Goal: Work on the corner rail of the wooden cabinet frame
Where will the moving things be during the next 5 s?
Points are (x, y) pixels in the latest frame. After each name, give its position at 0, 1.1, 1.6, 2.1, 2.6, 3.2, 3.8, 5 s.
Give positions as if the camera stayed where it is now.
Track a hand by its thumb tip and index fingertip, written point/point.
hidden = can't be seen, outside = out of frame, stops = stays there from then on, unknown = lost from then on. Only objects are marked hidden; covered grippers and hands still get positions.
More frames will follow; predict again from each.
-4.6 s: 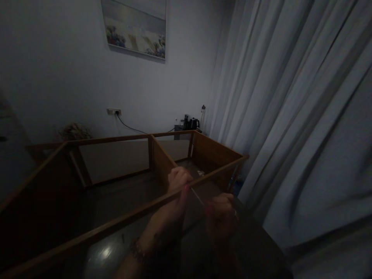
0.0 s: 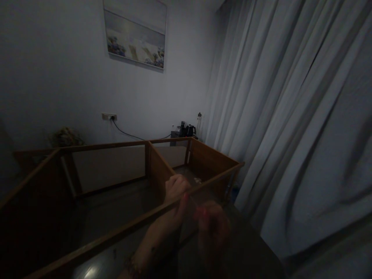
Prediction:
left hand: (187, 191)/(196, 195) (182, 194)/(187, 199) (178, 193)/(185, 200) (178, 195)/(188, 201) (180, 195)/(187, 199) stops
right hand: (203, 207)/(198, 219) (206, 219)/(196, 212) (204, 212)/(194, 206) (203, 212)/(198, 209) (200, 217)/(196, 220) (199, 219)/(190, 217) (198, 222)/(190, 217) (204, 223)/(195, 216)

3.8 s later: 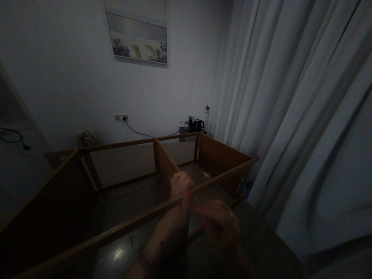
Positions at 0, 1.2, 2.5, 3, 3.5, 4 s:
right hand: (205, 217)/(196, 212) (211, 218)/(202, 211) (209, 215)/(196, 218) (208, 213)/(201, 189) (208, 211)/(202, 195) (205, 212)/(190, 208)

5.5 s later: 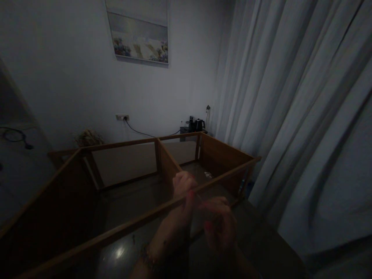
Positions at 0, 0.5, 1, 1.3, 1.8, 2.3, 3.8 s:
right hand: (206, 222)/(203, 209) (215, 216)/(201, 207) (222, 205)/(204, 220) (221, 207)/(204, 223) (211, 213)/(198, 215) (211, 211)/(205, 196) (211, 217)/(198, 216)

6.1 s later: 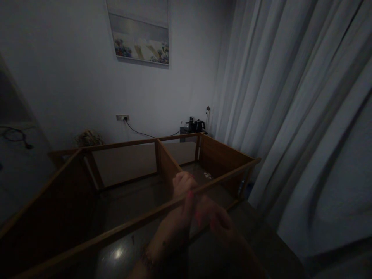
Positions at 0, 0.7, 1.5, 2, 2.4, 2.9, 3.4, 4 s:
right hand: (210, 222)/(194, 224) (208, 228)/(195, 225) (201, 225)/(199, 217) (206, 223)/(199, 216) (205, 218)/(199, 214) (208, 213)/(203, 216) (213, 212)/(204, 208) (214, 207)/(211, 202)

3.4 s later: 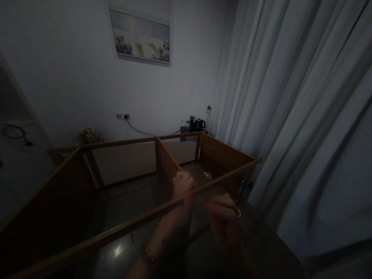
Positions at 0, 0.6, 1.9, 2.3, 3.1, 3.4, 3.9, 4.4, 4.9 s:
right hand: (213, 213)/(204, 208) (215, 208)/(212, 202) (214, 209)/(216, 216) (210, 207)/(209, 227) (212, 223)/(198, 212) (203, 227)/(199, 213) (216, 215)/(206, 209) (212, 218)/(201, 213) (212, 215)/(202, 213)

